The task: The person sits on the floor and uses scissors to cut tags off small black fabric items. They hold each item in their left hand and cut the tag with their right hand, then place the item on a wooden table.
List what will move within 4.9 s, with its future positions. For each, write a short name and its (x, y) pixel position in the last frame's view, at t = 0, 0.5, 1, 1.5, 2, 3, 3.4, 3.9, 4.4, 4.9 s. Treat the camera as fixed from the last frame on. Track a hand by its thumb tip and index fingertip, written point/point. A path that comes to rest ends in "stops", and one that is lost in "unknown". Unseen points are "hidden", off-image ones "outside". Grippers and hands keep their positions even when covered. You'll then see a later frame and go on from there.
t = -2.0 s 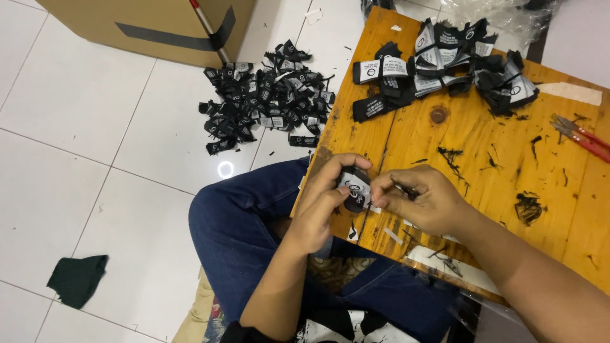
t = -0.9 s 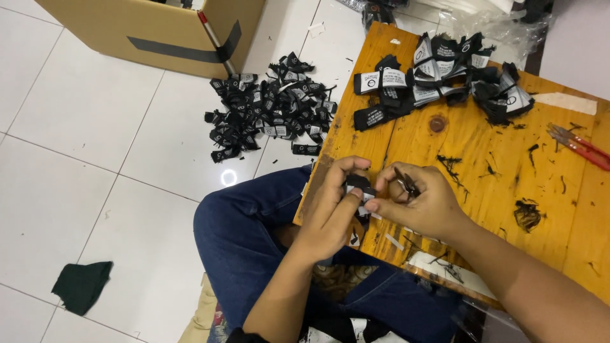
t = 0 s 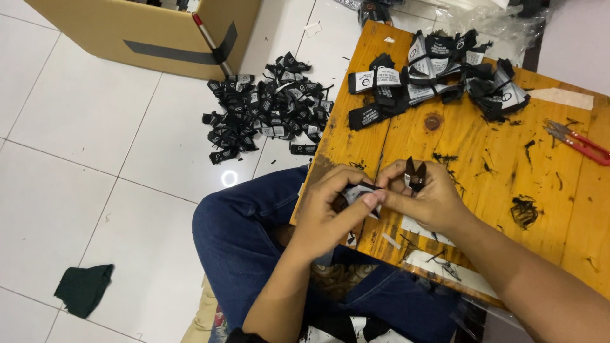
bundle of black and white fabric labels: (357, 197) (357, 196) (355, 194) (355, 194) (360, 201) (358, 195) (361, 202) (359, 200) (344, 185) (346, 186)
black thread snips: (415, 175) (420, 160) (413, 164) (418, 156) (409, 168) (410, 169) (411, 169) (423, 154) (381, 180) (373, 179)
left hand: (374, 197)/(373, 189) (363, 189)/(365, 198) (362, 186)/(365, 190) (359, 185)/(364, 188) (371, 193)/(373, 198) (362, 185)/(367, 195) (370, 195)/(373, 199) (369, 193)/(371, 200) (349, 178)/(353, 177) (352, 179)/(353, 173)
right hand: (375, 195)/(377, 187) (390, 175)/(387, 175) (380, 179)/(377, 177) (391, 166)/(385, 163) (373, 183)/(371, 175) (378, 187)/(376, 180) (383, 175)/(374, 173) (394, 161)/(386, 164) (390, 166)/(369, 203) (381, 168)/(381, 208)

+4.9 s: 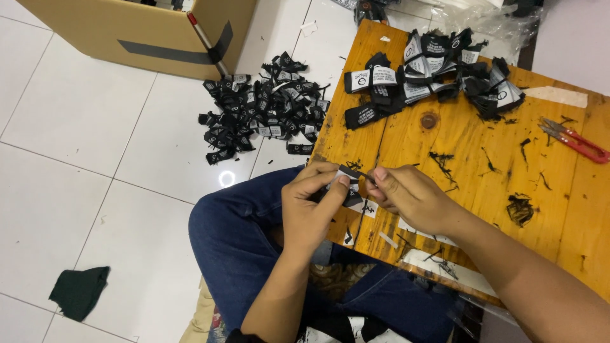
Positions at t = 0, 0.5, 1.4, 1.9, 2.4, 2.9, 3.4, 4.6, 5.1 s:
bundle of black and white fabric labels: (343, 186) (344, 187) (352, 191) (353, 199) (362, 198) (364, 192) (369, 204) (365, 209) (363, 216)
black thread snips: (370, 178) (368, 178) (404, 189) (400, 170) (402, 168) (419, 160) (414, 169) (422, 158) (407, 177)
left hand: (349, 178)/(350, 172) (349, 179)/(351, 172) (341, 179)/(360, 170) (357, 191)/(338, 138) (348, 178)/(345, 142) (356, 188)/(353, 167) (375, 194)/(376, 195) (372, 199)/(369, 213) (375, 205)/(359, 224)
right hand: (378, 167)/(378, 207) (377, 165)/(384, 205) (369, 198)/(363, 196) (364, 198)/(374, 188) (367, 188)/(368, 177) (376, 172)/(378, 165) (375, 179)/(376, 172) (383, 172)/(378, 166) (366, 206)/(362, 194)

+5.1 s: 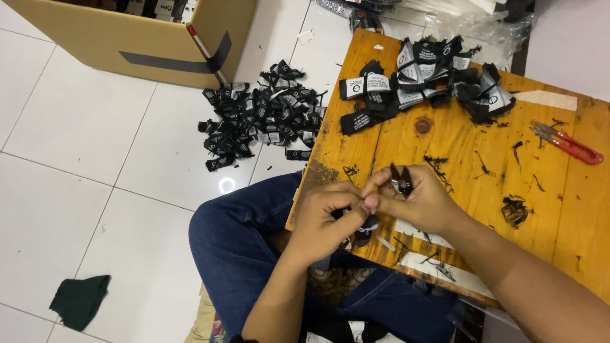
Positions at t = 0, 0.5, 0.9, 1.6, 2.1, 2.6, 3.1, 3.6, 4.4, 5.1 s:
bundle of black and white fabric labels: (358, 219) (361, 221) (355, 211) (355, 213) (356, 214) (343, 204) (344, 205) (345, 205) (345, 209) (345, 210)
black thread snips: (401, 181) (422, 154) (402, 175) (409, 166) (409, 164) (367, 184) (364, 186) (374, 180) (362, 195) (363, 194)
left hand: (370, 208)/(355, 227) (369, 209)/(350, 231) (361, 199)/(347, 219) (359, 198)/(350, 219) (362, 198)/(348, 221) (346, 190)/(334, 216) (349, 192)/(336, 217) (348, 191)/(337, 216) (348, 198)/(331, 221) (351, 199)/(334, 221)
right hand: (361, 210)/(357, 198) (395, 157)/(388, 169) (369, 199)/(366, 189) (384, 179)/(378, 180) (376, 182)/(376, 184) (374, 170)/(372, 212) (372, 173)/(380, 213) (384, 168)/(375, 205) (363, 185)/(387, 223) (363, 183)/(368, 217)

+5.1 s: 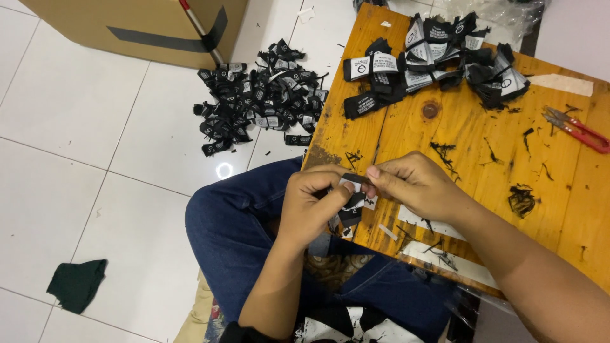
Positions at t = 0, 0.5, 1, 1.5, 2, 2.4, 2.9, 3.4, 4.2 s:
bundle of black and white fabric labels: (349, 198) (348, 198) (353, 199) (350, 177) (364, 180) (366, 176) (372, 183) (373, 197) (372, 192)
black thread snips: (368, 181) (368, 181) (407, 158) (409, 185) (410, 158) (418, 153) (414, 160) (408, 166) (427, 143)
left hand: (356, 187)/(337, 210) (354, 188)/(336, 210) (360, 186)/(348, 208) (342, 171)/(345, 152) (362, 180)/(350, 148) (351, 170)/(342, 150) (369, 185)/(364, 175) (370, 189)/(369, 183) (367, 187)/(367, 188)
right hand: (368, 170)/(372, 205) (369, 167)/(373, 205) (385, 170)/(370, 161) (372, 197)/(367, 194) (370, 178)/(378, 167) (378, 168)/(383, 163) (377, 172)/(377, 162) (369, 187)/(369, 176) (392, 156)/(390, 156)

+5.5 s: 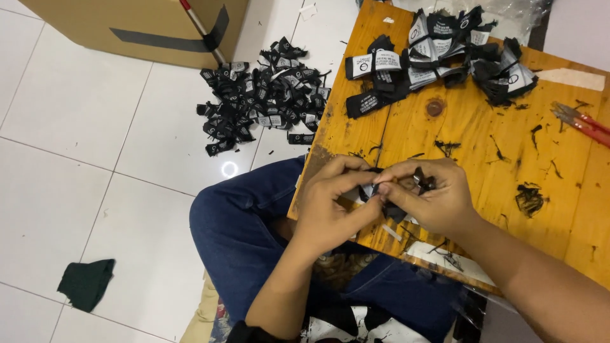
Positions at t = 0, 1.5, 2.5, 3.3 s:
bundle of black and white fabric labels: (377, 193) (328, 182) stops
black thread snips: (422, 181) (366, 186) stops
left hand: (379, 198)/(377, 184) (342, 173)/(346, 193) stops
right hand: (377, 184)/(379, 176) (370, 181)/(379, 213) (364, 182)/(382, 214) (365, 184)/(383, 215)

